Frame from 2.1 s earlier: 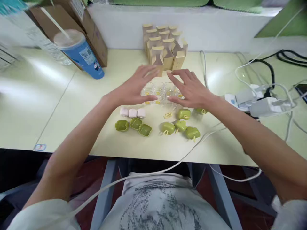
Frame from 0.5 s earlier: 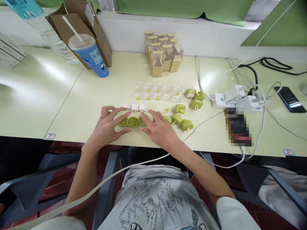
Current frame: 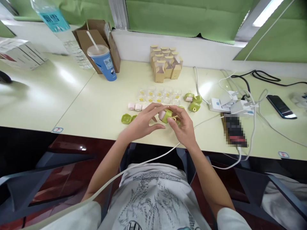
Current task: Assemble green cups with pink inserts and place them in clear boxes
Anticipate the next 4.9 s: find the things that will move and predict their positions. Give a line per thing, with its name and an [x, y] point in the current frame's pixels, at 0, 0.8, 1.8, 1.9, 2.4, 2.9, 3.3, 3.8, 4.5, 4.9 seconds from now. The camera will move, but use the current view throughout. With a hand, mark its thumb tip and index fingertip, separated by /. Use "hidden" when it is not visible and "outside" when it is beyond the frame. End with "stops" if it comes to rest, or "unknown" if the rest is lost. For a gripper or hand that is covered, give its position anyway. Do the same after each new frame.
green plastic cup: [167, 116] [177, 119] [170, 115] [173, 113] [182, 110] [175, 113] [174, 112] [172, 113] stops
pale pink insert: [162, 115] [172, 118] [164, 113] [157, 110] [154, 108] [152, 108] [153, 108] hidden hidden hidden
small yellow loop: hidden hidden [176, 115] [180, 113] [182, 113] [185, 113] hidden hidden [180, 114] [178, 115]
left hand: [166, 125]/[170, 107] [170, 123]/[178, 120] [166, 113]/[165, 107] [160, 107]/[161, 101] [155, 112]/[156, 106] [153, 110]/[154, 106] [152, 111]/[155, 108] [162, 107]/[162, 104] [173, 112]/[168, 117] [166, 114]/[169, 114]
right hand: [166, 118]/[167, 106] [173, 120]/[170, 115] [164, 119]/[166, 109] [168, 117]/[171, 107] [179, 115]/[181, 104] [173, 119]/[173, 108] [175, 117]/[174, 106] [174, 118]/[173, 104] [171, 123]/[174, 109] [169, 121]/[170, 108]

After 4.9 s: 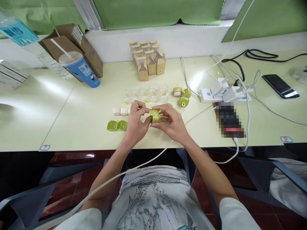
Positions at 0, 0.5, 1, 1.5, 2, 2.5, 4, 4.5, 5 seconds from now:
green plastic cup: hidden hidden [132, 122] [134, 124] [131, 126] hidden hidden hidden [126, 126]
green plastic cup: [154, 116] [173, 105] [155, 118] [150, 123] [144, 125] stops
green plastic cup: hidden hidden hidden [164, 118] [164, 118] [164, 121] [149, 117] [145, 122] [128, 109]
pale pink insert: hidden hidden hidden hidden hidden hidden [147, 121] [146, 119] [146, 115]
small yellow loop: [161, 116] [134, 111] hidden hidden hidden hidden hidden hidden hidden
left hand: [150, 116]/[152, 115] [143, 108]/[142, 110] [138, 123]/[140, 118] [132, 125]/[137, 121] [130, 129]/[137, 116] [141, 123]/[146, 121] [147, 123]/[154, 112] [145, 127]/[153, 117] [137, 119]/[133, 101]
right hand: [149, 126]/[151, 109] [165, 115]/[172, 97] [152, 123]/[147, 111] [142, 130]/[147, 116] [144, 130]/[137, 118] [165, 123]/[162, 117] [152, 125]/[145, 118] [153, 128]/[144, 122] [156, 119]/[152, 108]

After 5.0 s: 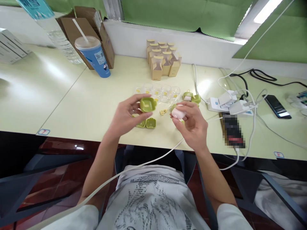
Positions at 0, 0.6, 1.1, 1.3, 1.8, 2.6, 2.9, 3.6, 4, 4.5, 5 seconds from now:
green plastic cup: [148, 105] [136, 99] [141, 102] [141, 102] [152, 109] [170, 125] [167, 125] [153, 117] [163, 119] [169, 123] [165, 125]
pale pink insert: [178, 112] [157, 107] stops
small yellow loop: [147, 105] [136, 100] [140, 103] [140, 103] [153, 111] [175, 126] [173, 126] [169, 117] hidden hidden hidden
white cable: [210, 119] [210, 119] [210, 119] [210, 119] [210, 119] [210, 119] [210, 119] [210, 119] [210, 119] [210, 119] [204, 125]
left hand: [155, 115]/[152, 97] [144, 109]/[141, 92] [149, 111]/[146, 95] [149, 112]/[146, 95] [156, 118]/[157, 102] [175, 141]/[178, 119] [171, 140]/[175, 119] [151, 123]/[158, 107] [157, 124]/[168, 110] [171, 128]/[170, 119] [163, 129]/[164, 121]
right hand: [174, 118]/[174, 107] [160, 110]/[155, 106] [162, 113]/[164, 112] [166, 112]/[165, 112] [168, 116]/[164, 114] [172, 125]/[167, 128] [168, 126]/[165, 130] [173, 113]/[169, 116] [166, 121]/[163, 115] [175, 120]/[172, 121] [196, 118]/[193, 116]

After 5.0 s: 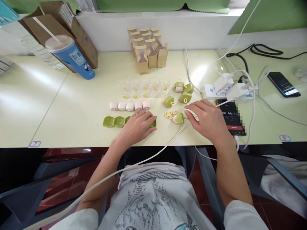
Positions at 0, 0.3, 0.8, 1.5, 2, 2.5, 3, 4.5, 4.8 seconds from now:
green plastic cup: [179, 118] [179, 118] [179, 118] [166, 111] [188, 101] [163, 107] [152, 112] [181, 95] [178, 96]
pale pink insert: [175, 119] [175, 119] [175, 119] [160, 112] [182, 100] [157, 109] hidden [153, 104] [153, 105]
white cable: [190, 119] [195, 122] [204, 138] [204, 142] stops
left hand: [154, 127]/[155, 118] [168, 141]/[169, 134] [175, 154]/[176, 153] [157, 119]/[158, 108] [165, 115]/[172, 117] [156, 111]/[159, 104] [152, 118]/[155, 114] [150, 106]/[158, 103] [150, 105]/[157, 105]
right hand: [187, 111]/[184, 109] [199, 116]/[194, 118] [196, 129]/[198, 131] [160, 118]/[160, 107] [181, 107]/[182, 96] [162, 114]/[160, 100] [160, 117]/[152, 108] [175, 102]/[181, 90] [173, 103]/[178, 92]

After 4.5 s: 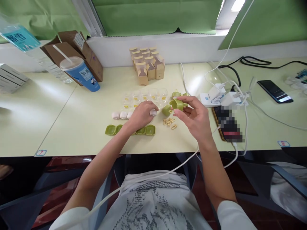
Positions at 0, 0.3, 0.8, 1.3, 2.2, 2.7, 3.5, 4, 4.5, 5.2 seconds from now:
green plastic cup: [177, 105] [174, 106] [164, 116] [162, 121] [182, 118] [191, 113] [160, 131] stops
green plastic cup: [167, 111] [167, 111] [167, 111] [167, 111] [167, 111] [167, 111] [167, 111] [168, 110] [150, 123] [148, 126]
left hand: [150, 114]/[158, 112] [150, 114]/[157, 114] [160, 116]/[162, 116] [155, 115]/[159, 120] [162, 124]/[164, 124] [175, 126]/[179, 129] [115, 136]/[109, 122] [109, 129]/[107, 119] [162, 132]/[158, 115] [149, 128]/[153, 120]
right hand: [172, 111]/[177, 101] [170, 113]/[174, 102] [160, 125]/[161, 107] [156, 134]/[157, 114] [178, 122]/[178, 111] [188, 115]/[189, 107] [168, 122]/[166, 113] [166, 113]/[169, 102] [154, 131]/[156, 115] [156, 128]/[145, 119]

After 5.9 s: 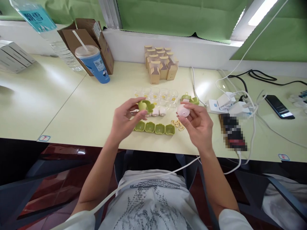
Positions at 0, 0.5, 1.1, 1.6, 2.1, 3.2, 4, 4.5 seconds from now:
green plastic cup: [146, 107] [144, 106] [163, 124] [165, 124] [167, 125] [148, 111] [170, 128] [183, 136]
pale pink insert: [183, 111] [171, 111] stops
small yellow loop: hidden hidden [169, 125] [171, 125] [173, 126] [189, 114] hidden hidden
left hand: [149, 111]/[147, 100] [144, 111]/[145, 97] [166, 133]/[169, 111] [168, 135]/[172, 111] [173, 138]/[174, 115] [154, 118]/[148, 104] [173, 138]/[169, 120] [172, 136]/[173, 127]
right hand: [180, 117]/[182, 107] [175, 114]/[168, 109] [162, 124]/[161, 129] [167, 123]/[166, 127] [169, 123]/[167, 127] [191, 115]/[190, 118] [169, 137]/[166, 120] [183, 140]/[182, 133]

